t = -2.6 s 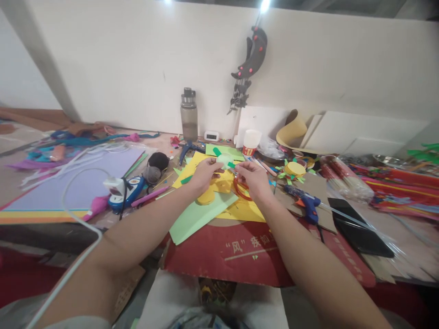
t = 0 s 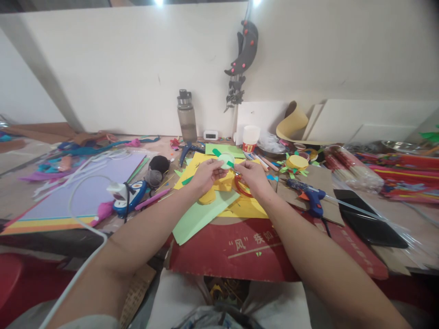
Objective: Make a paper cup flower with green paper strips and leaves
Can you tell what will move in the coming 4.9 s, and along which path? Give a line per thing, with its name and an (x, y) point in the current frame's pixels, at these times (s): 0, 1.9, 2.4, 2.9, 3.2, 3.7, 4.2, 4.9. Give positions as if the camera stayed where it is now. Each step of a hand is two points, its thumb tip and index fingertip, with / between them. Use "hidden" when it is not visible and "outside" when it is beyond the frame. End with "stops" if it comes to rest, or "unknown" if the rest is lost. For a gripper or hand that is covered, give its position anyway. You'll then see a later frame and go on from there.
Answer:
left hand: (225, 161)/(223, 163) (216, 155)/(219, 161) (217, 151)/(217, 163) (223, 155)/(222, 164) (224, 155)/(223, 165) (222, 153)/(222, 166) (222, 155)/(222, 165) (225, 165)/(223, 165)

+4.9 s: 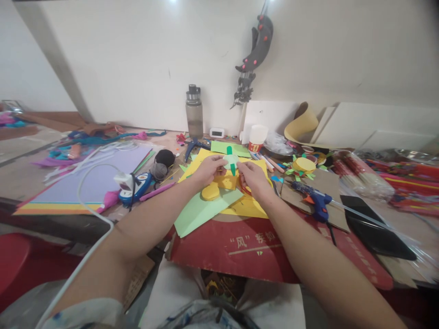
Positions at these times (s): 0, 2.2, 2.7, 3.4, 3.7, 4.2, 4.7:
light green paper circle with green strips: (231, 162) (236, 163) (236, 163) (241, 166) (242, 166) (244, 163) (250, 159)
white paper disc: hidden hidden hidden (234, 168) (235, 167) (232, 163) (228, 162)
left hand: (231, 162)/(228, 162) (235, 167)/(233, 164) (237, 167)/(233, 166) (242, 171)/(236, 171) (242, 169)/(235, 171) (234, 163)/(230, 165) (227, 157)/(224, 161)

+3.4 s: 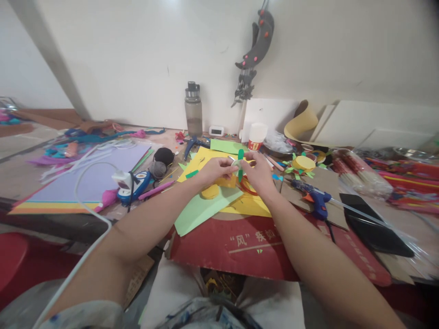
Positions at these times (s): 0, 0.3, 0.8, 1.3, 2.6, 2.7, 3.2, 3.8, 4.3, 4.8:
light green paper circle with green strips: (241, 164) (241, 164) (244, 161) (250, 157) (232, 187) stops
white paper disc: (234, 166) (234, 166) (232, 161) (227, 160) (224, 154) (225, 155) (225, 153) (225, 153) (225, 156) (228, 159)
blue hot glue gun: (318, 200) (318, 200) (318, 200) (318, 200) (318, 200) (317, 198) (313, 194) (287, 152) (252, 160) (249, 161)
left hand: (242, 169)/(236, 170) (242, 167)/(234, 169) (234, 162)/(229, 164) (226, 155)/(224, 159) (222, 152)/(220, 155) (224, 153)/(221, 155) (225, 154)/(222, 156) (224, 152)/(220, 157) (224, 152)/(221, 156) (228, 154)/(225, 159)
right hand: (242, 161)/(243, 156) (241, 162)/(242, 160) (243, 158)/(246, 158) (251, 156)/(257, 154) (260, 149)/(256, 150) (280, 163)/(276, 164) (310, 202)/(314, 205) (274, 166)/(278, 157) (248, 170)/(247, 160) (247, 172)/(247, 158)

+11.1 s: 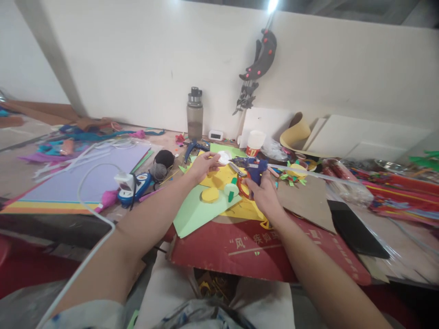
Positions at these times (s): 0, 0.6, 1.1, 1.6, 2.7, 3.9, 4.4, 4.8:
light green paper circle with green strips: (232, 191) (232, 191) (232, 191) (231, 190) (239, 169) (238, 172) stops
white paper disc: (223, 158) (228, 162) (228, 162) (226, 161) (232, 167) hidden hidden hidden
blue hot glue gun: (254, 168) (285, 185) (307, 197) (311, 206) stops
left hand: (222, 154)/(218, 157) (225, 158)/(223, 161) (226, 159)/(224, 161) (224, 157)/(224, 159) (234, 166)/(231, 169) (237, 170)/(235, 172) (239, 174)/(235, 174) (240, 173)/(235, 173)

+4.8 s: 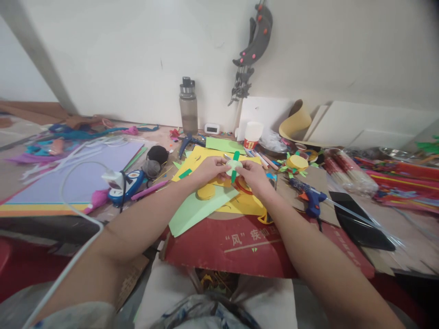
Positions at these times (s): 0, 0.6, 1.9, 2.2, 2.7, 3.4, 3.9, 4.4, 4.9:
light green paper circle with green strips: (234, 168) (234, 168) (235, 164) (233, 163) (232, 162) (218, 154) (218, 155) (230, 157) (231, 155)
round yellow cup base: (206, 192) (206, 192) (206, 192) (206, 192) (206, 192) (206, 192) (214, 183) (231, 163) (234, 163)
left hand: (235, 167)/(231, 167) (236, 166)/(231, 169) (236, 167)/(232, 165) (234, 162)/(230, 164) (233, 158)/(233, 164) (222, 154)/(221, 152) (219, 158)/(220, 155) (235, 164)/(234, 160) (231, 166)/(235, 159)
right hand: (235, 167)/(235, 167) (231, 166)/(237, 170) (235, 166)/(235, 168) (237, 161)/(236, 163) (236, 163)/(236, 162) (211, 195)/(204, 182) (213, 190)/(208, 178) (231, 170)/(232, 154) (234, 170)/(234, 154)

